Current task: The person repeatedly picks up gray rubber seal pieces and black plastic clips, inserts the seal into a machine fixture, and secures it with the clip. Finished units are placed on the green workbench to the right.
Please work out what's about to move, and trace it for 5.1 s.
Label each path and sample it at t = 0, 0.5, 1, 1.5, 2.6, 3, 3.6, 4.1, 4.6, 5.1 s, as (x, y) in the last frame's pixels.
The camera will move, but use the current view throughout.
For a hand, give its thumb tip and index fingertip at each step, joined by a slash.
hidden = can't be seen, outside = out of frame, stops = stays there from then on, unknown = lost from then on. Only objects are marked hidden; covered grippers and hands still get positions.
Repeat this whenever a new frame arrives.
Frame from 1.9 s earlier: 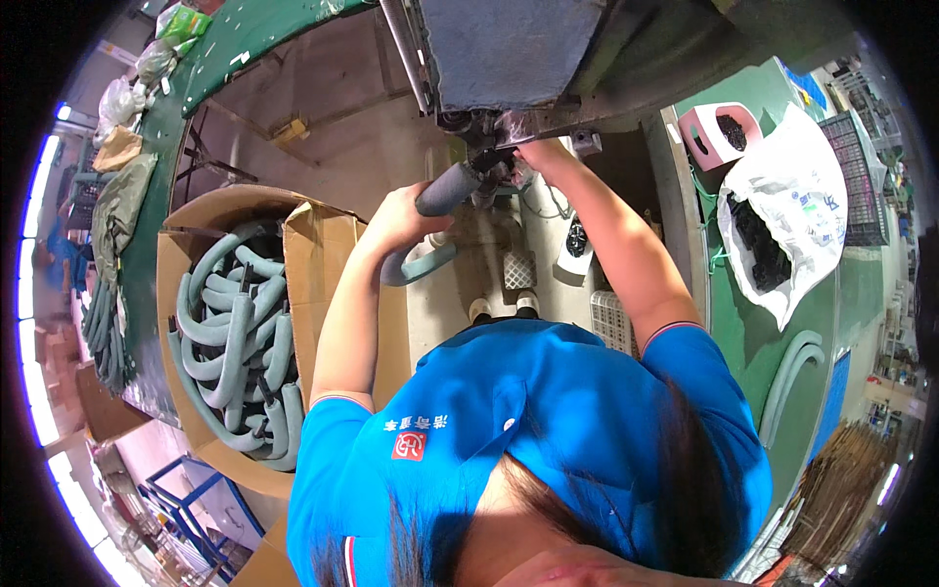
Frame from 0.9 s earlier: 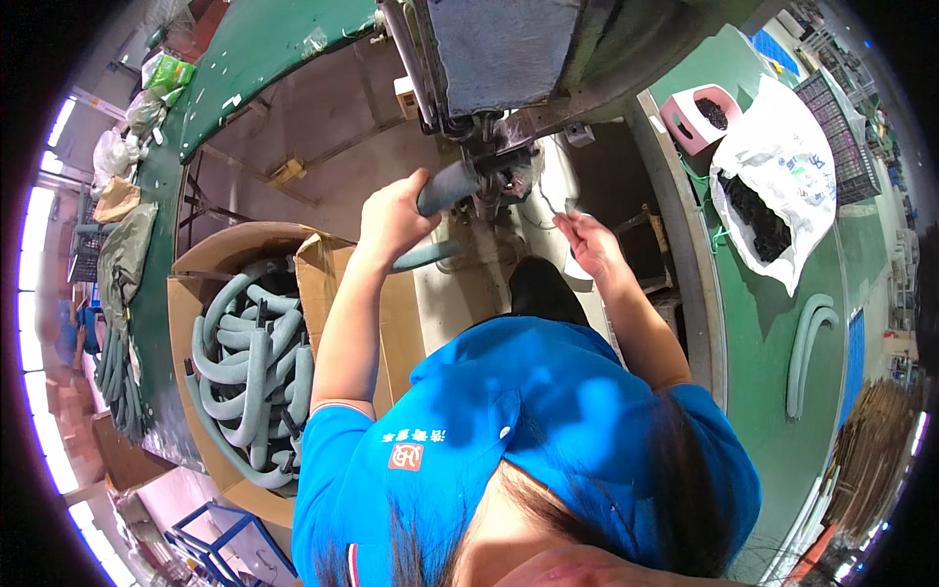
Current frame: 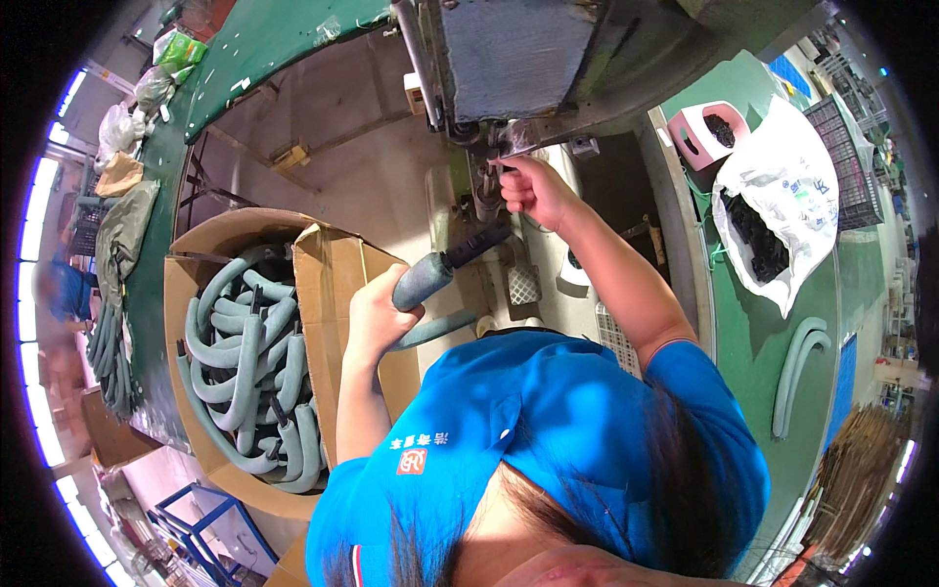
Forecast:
gray curved foam tube: (387, 314) (463, 322) (482, 344) (549, 312) (631, 321) (609, 318) (562, 319) (556, 340) (500, 361) (546, 352)
left hand: (414, 305)/(413, 277) (491, 348)/(502, 319) (553, 373)/(556, 354) (381, 302)/(370, 284) (706, 348)/(692, 274) (679, 339)/(662, 262) (581, 328)/(570, 271) (575, 356)/(562, 293) (528, 371)/(491, 317) (565, 371)/(549, 312)
right hand: (507, 157)/(505, 171) (620, 254)/(584, 301) (623, 298)/(591, 336) (631, 301)/(623, 293) (577, 360)/(578, 350) (576, 355)/(577, 328) (732, 252)/(732, 247) (610, 196)/(600, 193) (683, 177)/(677, 171) (725, 241)/(735, 239)

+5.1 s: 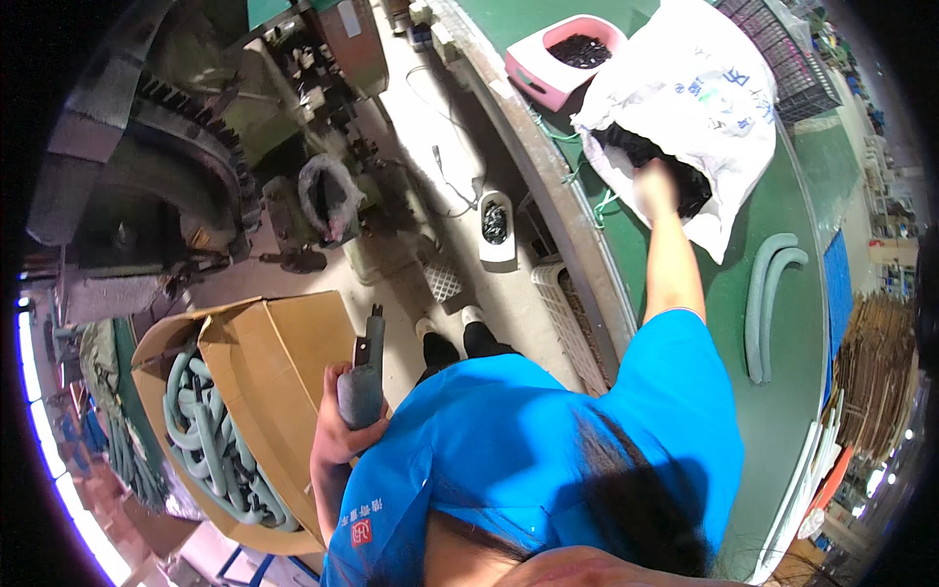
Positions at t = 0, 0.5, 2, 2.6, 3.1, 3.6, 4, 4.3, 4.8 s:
gray curved foam tube: (361, 408) (382, 410) (283, 364) (271, 355) (266, 345) (252, 351) (254, 403) (279, 418) (130, 476)
black plastic clip: hidden (515, 263) (313, 243) (303, 231) (324, 209) (317, 206) (307, 364) (328, 393) (134, 431)
left hand: (387, 421)/(357, 367) (403, 437)/(396, 362) (292, 337)/(291, 283) (270, 305)/(283, 265) (267, 297)/(284, 252) (252, 301)/(269, 247) (286, 393)/(271, 367) (318, 415)/(303, 388) (147, 476)/(122, 458)
right hand: (634, 174)/(649, 168) (532, 280)/(525, 269) (295, 210)/(315, 207) (285, 188)/(294, 176) (319, 186)/(330, 192) (315, 177)/(326, 183) (290, 336)/(329, 350) (303, 378)/(332, 389) (437, 302)/(453, 329)

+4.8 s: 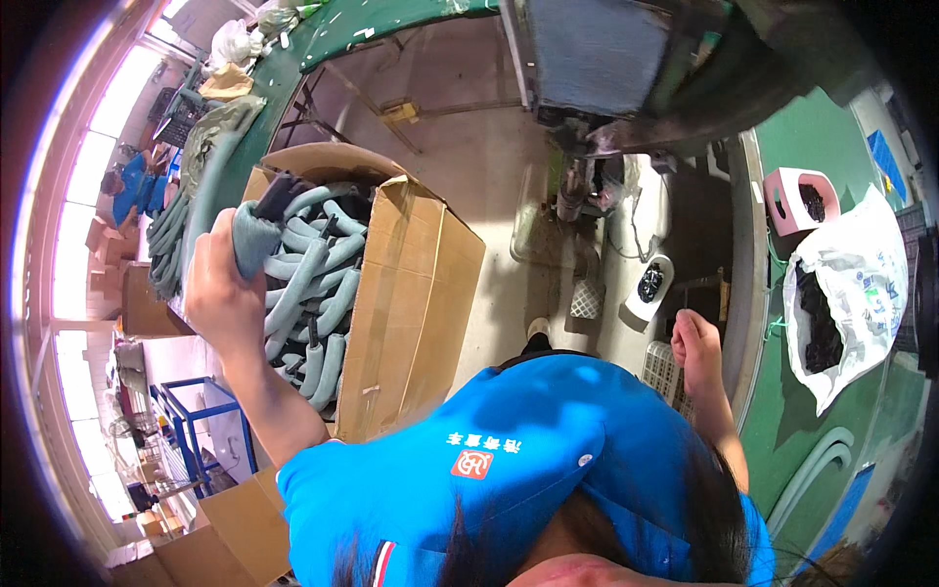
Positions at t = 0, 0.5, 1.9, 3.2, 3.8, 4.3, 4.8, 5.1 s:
gray curved foam tube: (801, 473) (801, 473) (580, 366) (505, 352) (473, 366) (461, 333) (471, 342) (472, 335)
black plastic clip: hidden hidden hidden (731, 429) (691, 419) (621, 320) (573, 285) (574, 276)
left hand: (242, 253)/(234, 207) (459, 282)/(476, 236) (643, 402)/(666, 377) (613, 404)/(630, 383) (568, 416)/(585, 398) (520, 343)/(524, 324) (487, 325)/(488, 307) (490, 323)/(489, 303)
right hand: (683, 313)/(678, 340) (770, 463)/(768, 465) (775, 332)/(773, 329) (746, 455)/(745, 443) (714, 405)/(714, 419) (656, 275)/(653, 309) (634, 212)/(615, 205) (613, 204)/(604, 195)

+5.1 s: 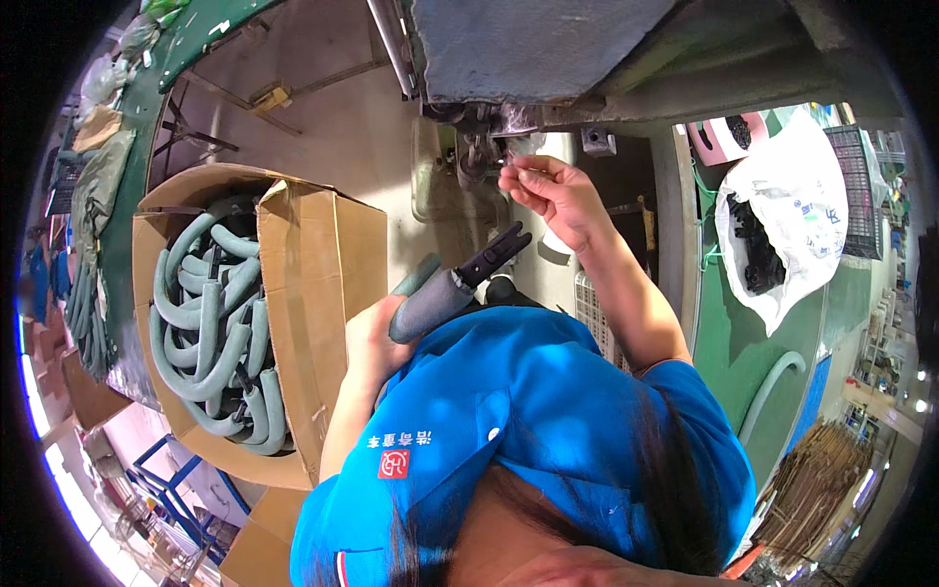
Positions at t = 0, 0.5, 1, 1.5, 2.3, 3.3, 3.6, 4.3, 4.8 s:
gray curved foam tube: (396, 316) (391, 326) (395, 256) (389, 205) (368, 190) (388, 273) (368, 302) (470, 361) (515, 377)
black plastic clip: (493, 255) (467, 238) (500, 190) (476, 142) (490, 128) (523, 261) (376, 191) (624, 376) (631, 410)
left hand: (415, 328)/(408, 307) (406, 331)/(394, 308) (410, 258)/(405, 239) (405, 210)/(400, 185) (397, 194)/(397, 175) (403, 291)/(411, 260) (358, 293)/(349, 262) (487, 387)/(500, 357) (514, 400)/(516, 384)
right hand: (527, 172)/(514, 161) (485, 134)/(478, 116) (509, 146)/(504, 151) (497, 105)/(509, 88) (508, 103)/(502, 119) (530, 231)/(523, 251) (621, 225)/(610, 223) (707, 380)/(601, 371) (680, 445)/(606, 411)

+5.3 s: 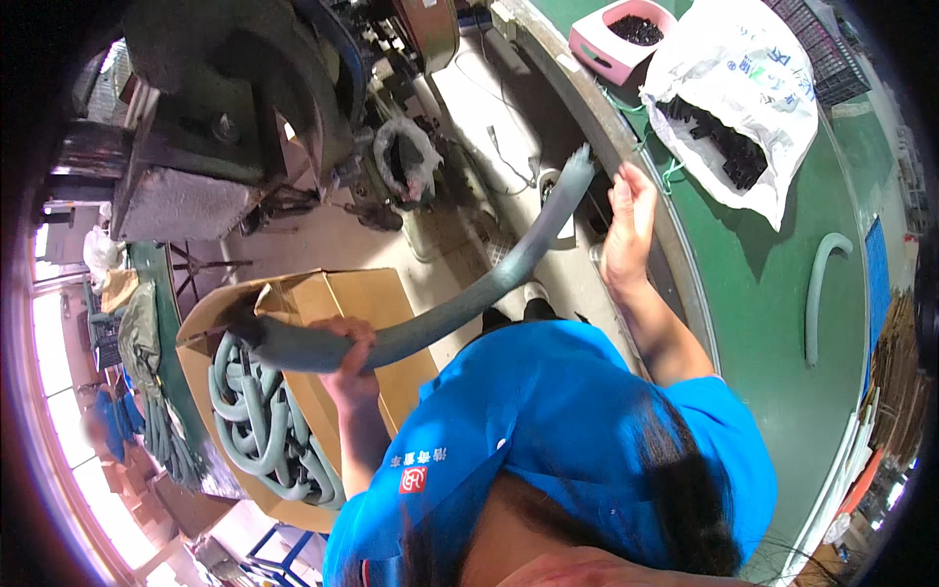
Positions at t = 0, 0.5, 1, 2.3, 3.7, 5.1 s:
gray curved foam tube: (462, 305) (533, 280) (510, 288) (448, 350) (348, 322) (351, 369)
black plastic clip: hidden hidden hidden (681, 113) (379, 217) (373, 277)
left hand: (363, 344)/(340, 328) (461, 303)/(405, 231) (545, 297)/(454, 193) (481, 361)/(469, 307) (367, 296)/(370, 256) (369, 359)/(366, 313)
right hand: (628, 186)/(624, 167) (515, 337)/(509, 308) (512, 368)/(493, 327) (681, 119)/(688, 113) (372, 184)/(394, 206) (353, 189)/(358, 192)

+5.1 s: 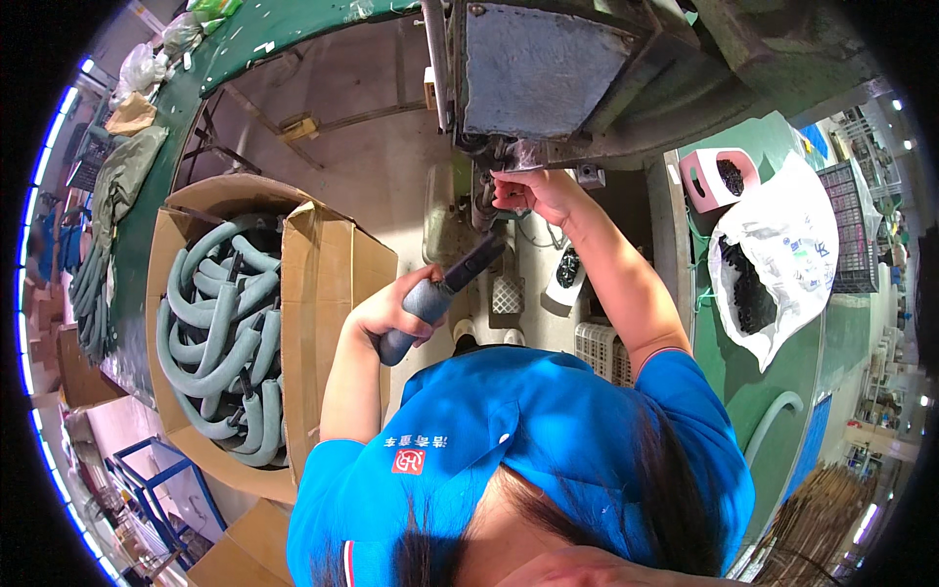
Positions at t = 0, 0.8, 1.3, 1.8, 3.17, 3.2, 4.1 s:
gray curved foam tube: (399, 338) (418, 257) (432, 284) (421, 265) (112, 368) (126, 341) hidden
black plastic clip: (474, 261) (487, 183) (492, 172) (494, 179) (105, 280) (133, 258) hidden
left hand: (428, 336)/(442, 290) (466, 236)/(478, 189) (463, 224)/(487, 206) (466, 224)/(477, 197) (135, 367)/(100, 351) (145, 357)/(111, 336) (526, 339)/(536, 304)
right hand: (497, 171)/(497, 177) (508, 134)/(501, 129) (505, 137)/(497, 136) (591, 155)/(595, 158) (580, 225)/(579, 236) (574, 223)/(573, 233) (652, 292)/(646, 292)

